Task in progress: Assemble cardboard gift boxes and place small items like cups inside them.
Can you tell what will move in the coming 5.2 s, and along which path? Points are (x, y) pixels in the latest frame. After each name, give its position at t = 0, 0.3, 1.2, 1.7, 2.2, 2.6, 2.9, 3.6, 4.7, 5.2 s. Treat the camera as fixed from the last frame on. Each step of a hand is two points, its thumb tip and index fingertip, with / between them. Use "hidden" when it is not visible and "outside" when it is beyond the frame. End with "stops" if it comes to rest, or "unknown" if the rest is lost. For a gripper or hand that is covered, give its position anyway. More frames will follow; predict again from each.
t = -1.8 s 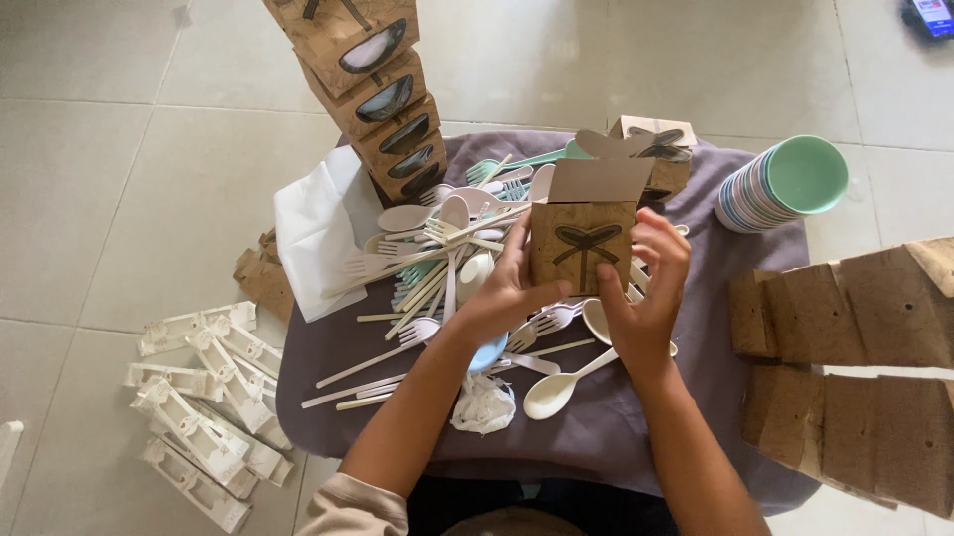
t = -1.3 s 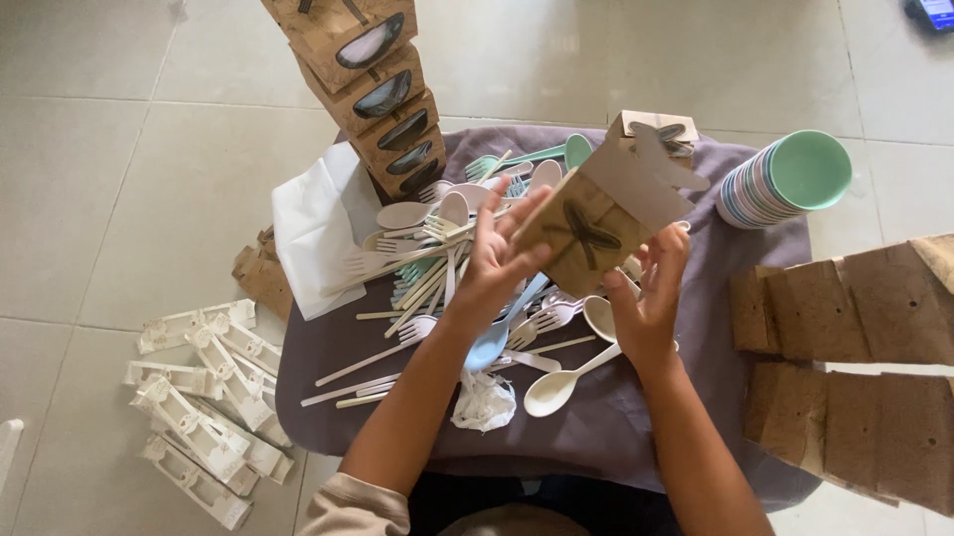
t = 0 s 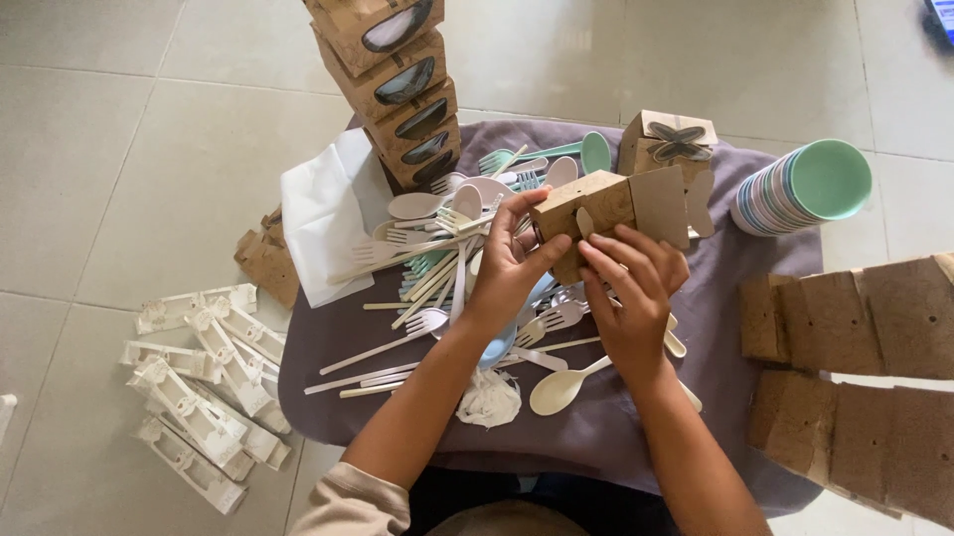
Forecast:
brown cardboard gift box with bow: (599, 223) (598, 220) (584, 227) (581, 237) (586, 241) (591, 242) (590, 243) (589, 251) (585, 260) (587, 258)
left hand: (572, 245)/(545, 193) (567, 244)/(533, 194) (562, 237)/(527, 194) (568, 243)/(544, 202) (580, 256)/(578, 213) (585, 259)/(589, 257) (584, 264)/(590, 258) (586, 261)/(586, 257) (579, 247)/(579, 242) (582, 250)/(572, 246)
right hand: (578, 267)/(579, 247) (565, 275)/(562, 256) (631, 274)/(727, 236) (597, 267)/(596, 251) (597, 261)/(600, 251) (598, 259)/(598, 247) (602, 258)/(602, 251) (603, 258)/(602, 250) (607, 259)/(604, 257) (602, 260)/(607, 264)

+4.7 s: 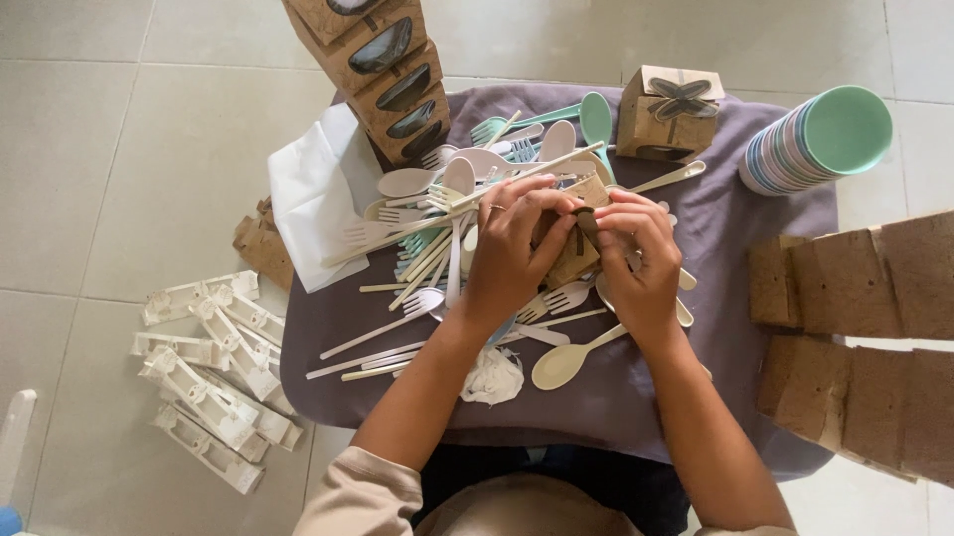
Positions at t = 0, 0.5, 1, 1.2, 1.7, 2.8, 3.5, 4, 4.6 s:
brown cardboard gift box with bow: (578, 231) (580, 229) (581, 227) (581, 227) (585, 228) (582, 234) (567, 235) (569, 238) (594, 205)
left hand: (572, 217)/(571, 212) (575, 221)/(564, 217) (595, 241)/(570, 233) (591, 237)/(569, 231) (582, 246)/(573, 229) (572, 234)/(564, 229) (552, 221)/(552, 202) (543, 218)/(557, 195) (583, 258)/(532, 158)
right hand: (602, 228)/(598, 226) (596, 230)/(602, 234) (605, 233)/(599, 239) (602, 232)/(598, 240) (588, 236)/(610, 212) (594, 246)/(608, 261) (536, 298)/(570, 230) (540, 295)/(568, 229) (601, 249)/(646, 179)

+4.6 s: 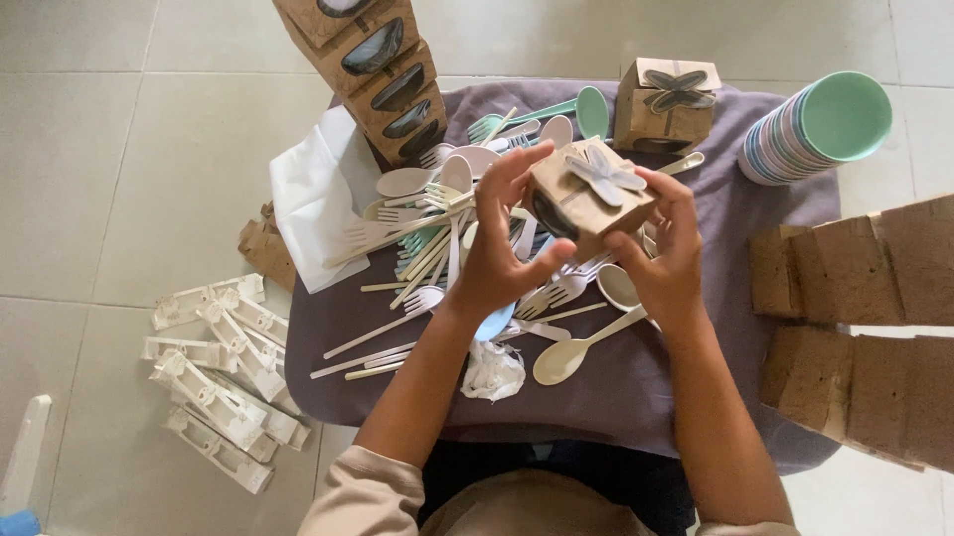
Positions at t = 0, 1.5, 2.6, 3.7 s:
brown cardboard gift box with bow: (589, 197) (631, 218) (726, 41) (675, 90)
left hand: (579, 250)/(525, 151) (615, 284)/(611, 213) (692, 110)/(708, 30) (679, 148)/(706, 61)
right hand: (598, 241)/(642, 170) (627, 262)/(663, 198) (823, 221)/(820, 171) (798, 209)/(789, 167)

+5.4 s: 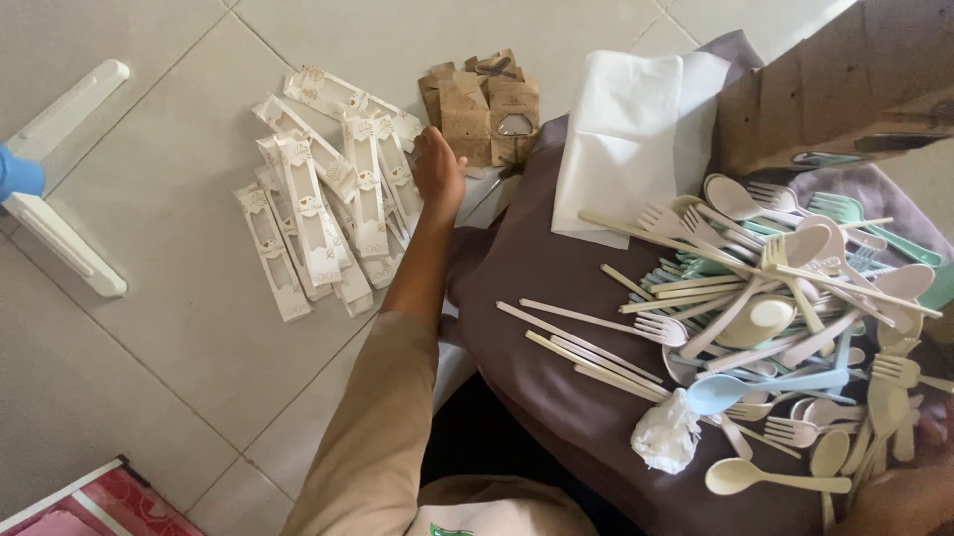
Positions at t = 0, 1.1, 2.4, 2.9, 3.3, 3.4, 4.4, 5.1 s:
brown cardboard gift box with bow: (486, 116) outside outside outside outside outside outside outside
left hand: (463, 157)/(433, 133) (905, 380)/(912, 365) (925, 390)/outside outside (926, 460)/outside (927, 451)/outside outside (943, 461)/outside

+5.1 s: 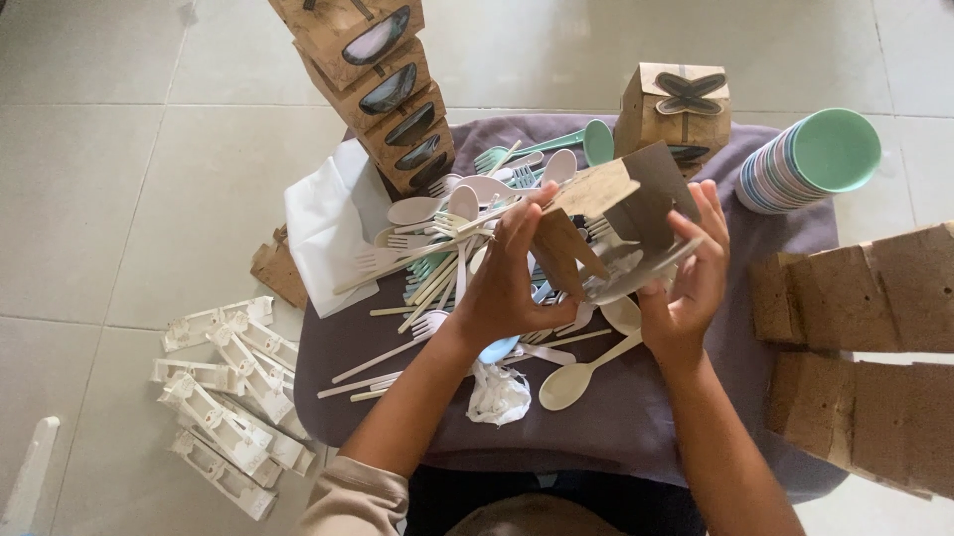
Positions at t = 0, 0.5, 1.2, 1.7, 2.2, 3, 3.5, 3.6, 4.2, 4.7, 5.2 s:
brown cardboard gift box with bow: (614, 226) (619, 223) (614, 222) (598, 218) (615, 237) (643, 225) (596, 220) (605, 219) (612, 214) (618, 223) (614, 238)
left hand: (588, 297)/(542, 206) (591, 297)/(560, 233) (600, 297)/(548, 252) (574, 286)/(488, 224) (571, 290)/(519, 211) (597, 305)/(597, 234) (590, 291)/(565, 218) (587, 281)/(574, 227) (593, 275)/(601, 267) (600, 293)/(602, 274) (592, 325)/(564, 264)
right hand: (641, 287)/(673, 220) (642, 296)/(679, 211) (627, 267)/(684, 199) (621, 294)/(658, 220) (618, 311)/(694, 208) (589, 290)/(738, 247) (598, 285)/(711, 239) (618, 272)/(689, 243) (614, 266)/(669, 248) (665, 253)/(658, 215) (680, 250)/(728, 216)

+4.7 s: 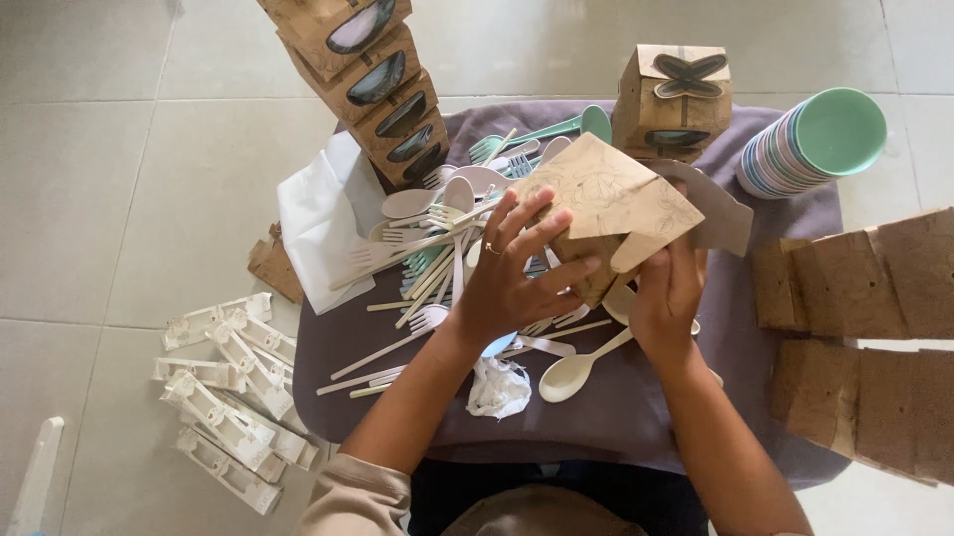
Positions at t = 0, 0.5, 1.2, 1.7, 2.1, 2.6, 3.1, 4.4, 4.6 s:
brown cardboard gift box with bow: (614, 213) (611, 228) (580, 206) (578, 209) (582, 220) (578, 221) (579, 219) (593, 236) (593, 231)
left hand: (598, 285)/(599, 266) (590, 318)/(559, 257) (587, 282)/(528, 208) (572, 268)/(569, 227) (579, 274)/(589, 241) (580, 275)/(583, 241) (586, 279)/(589, 247) (595, 313)/(572, 223) (591, 299)/(587, 252)
right hand: (663, 243)/(655, 204) (678, 239)/(727, 203) (629, 248)/(630, 231) (621, 267)/(667, 216) (644, 231)/(644, 223) (613, 238)/(613, 236) (614, 238)/(618, 237) (663, 261)/(639, 250) (632, 248)/(653, 228)

